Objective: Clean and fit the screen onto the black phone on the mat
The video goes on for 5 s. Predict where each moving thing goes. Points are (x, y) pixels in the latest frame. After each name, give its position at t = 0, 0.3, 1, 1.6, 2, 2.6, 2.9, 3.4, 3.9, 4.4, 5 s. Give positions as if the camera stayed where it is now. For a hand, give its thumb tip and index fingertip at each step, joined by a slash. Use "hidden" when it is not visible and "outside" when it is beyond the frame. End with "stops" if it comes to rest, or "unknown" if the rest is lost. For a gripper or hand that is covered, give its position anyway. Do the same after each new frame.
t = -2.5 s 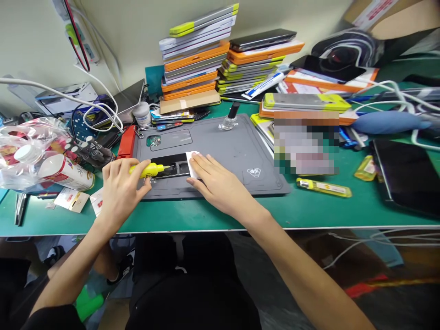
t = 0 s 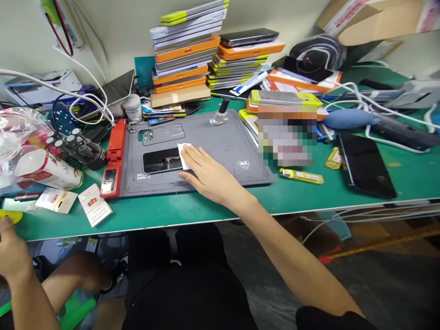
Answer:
white cleaning wipe: (184, 154) (181, 165) (178, 161) (169, 157) (172, 171) (165, 171) (161, 164) (159, 172) (147, 162) (144, 164) (146, 167)
right hand: (177, 174)/(177, 152) (174, 184)/(172, 166) (167, 186)/(171, 158) (158, 176)/(163, 152) (162, 195)/(168, 165) (156, 197)/(160, 167) (151, 188)/(157, 160) (148, 200)/(152, 167) (133, 190)/(144, 159) (127, 188)/(141, 158) (130, 194)/(141, 161)

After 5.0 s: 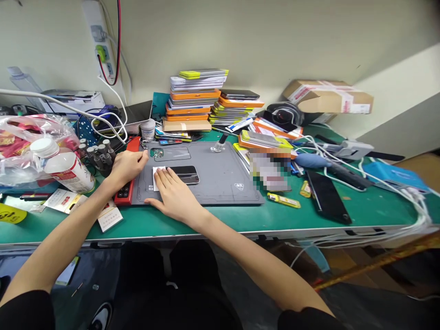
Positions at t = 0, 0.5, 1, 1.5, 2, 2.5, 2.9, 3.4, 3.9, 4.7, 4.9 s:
white cleaning wipe: (159, 178) (169, 184) (173, 180) (185, 172) (192, 170) (193, 175) (196, 183) (193, 179) (186, 170) (188, 182) (186, 177)
right hand: (142, 200)/(154, 172) (152, 210)/(164, 179) (154, 203)/(169, 174) (168, 189)/(181, 167) (177, 185)/(188, 166) (178, 193)/(188, 171) (182, 204)/(190, 177) (179, 200)/(189, 174) (172, 185)/(183, 165) (173, 204)/(182, 176) (170, 198)/(180, 173)

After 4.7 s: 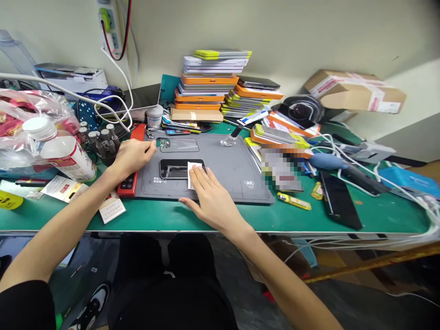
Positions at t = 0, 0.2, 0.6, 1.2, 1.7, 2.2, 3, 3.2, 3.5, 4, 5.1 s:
white cleaning wipe: (194, 175) (192, 169) (190, 176) (186, 170) (181, 171) (178, 168) (172, 174) (169, 163) (167, 178) (163, 177) (179, 176)
right hand: (177, 198)/(187, 169) (174, 191)/(186, 165) (174, 198)/(184, 169) (174, 192)/(181, 167) (164, 194)/(176, 166) (161, 192)/(172, 164) (158, 202)/(167, 170) (153, 186)/(164, 159) (151, 208)/(162, 172) (146, 205)/(158, 171) (163, 203)/(174, 171)

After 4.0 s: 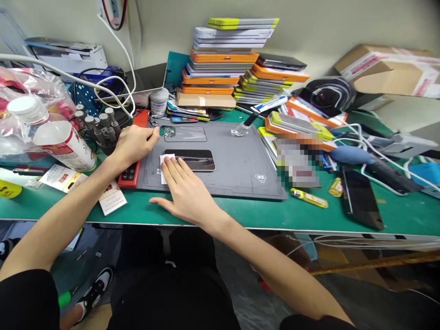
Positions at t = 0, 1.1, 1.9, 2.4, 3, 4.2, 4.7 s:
white cleaning wipe: (166, 168) (183, 168) (190, 168) (195, 169) (207, 166) (204, 159) (203, 159)
right hand: (147, 197)/(161, 162) (166, 195)/(178, 162) (174, 191)/(183, 162) (182, 192)/(191, 163) (199, 186)/(202, 159) (195, 180)/(199, 153) (193, 179)/(199, 153)

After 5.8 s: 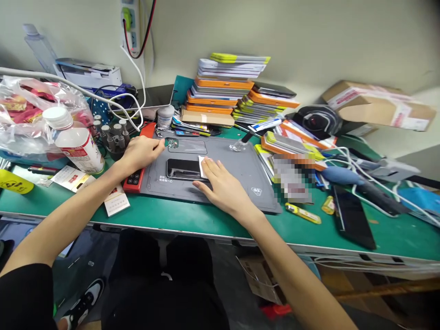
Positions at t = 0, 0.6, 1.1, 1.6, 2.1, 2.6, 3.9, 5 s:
white cleaning wipe: (204, 166) (206, 166) (238, 138) (230, 146) (230, 149) (227, 165) (225, 173) (227, 172)
left hand: (164, 141)/(155, 157) (163, 140)/(153, 156) (164, 140)/(150, 153) (178, 177)/(180, 152) (179, 173)/(182, 159) (180, 175)/(178, 158) (176, 180)/(173, 159) unknown
right hand: (192, 182)/(199, 162) (196, 180)/(198, 163) (241, 126)/(233, 136) (230, 136)/(227, 144) (229, 141)/(233, 143) (222, 162)/(225, 169) (214, 171)/(223, 175) (221, 173)/(226, 176)

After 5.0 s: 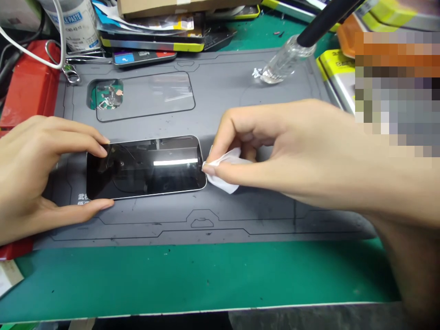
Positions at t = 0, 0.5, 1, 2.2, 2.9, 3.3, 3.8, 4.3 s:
white cleaning wipe: (224, 171) (227, 165) (220, 175) (205, 140) (189, 125) (172, 139) (167, 150) (174, 159)
right hand: (208, 174)/(221, 180) (199, 164)/(217, 167) (190, 175)/(213, 177) (186, 118)/(208, 126) (199, 148)/(189, 153) (185, 163)/(163, 166) (183, 172)/(158, 171) (182, 184)/(165, 192)

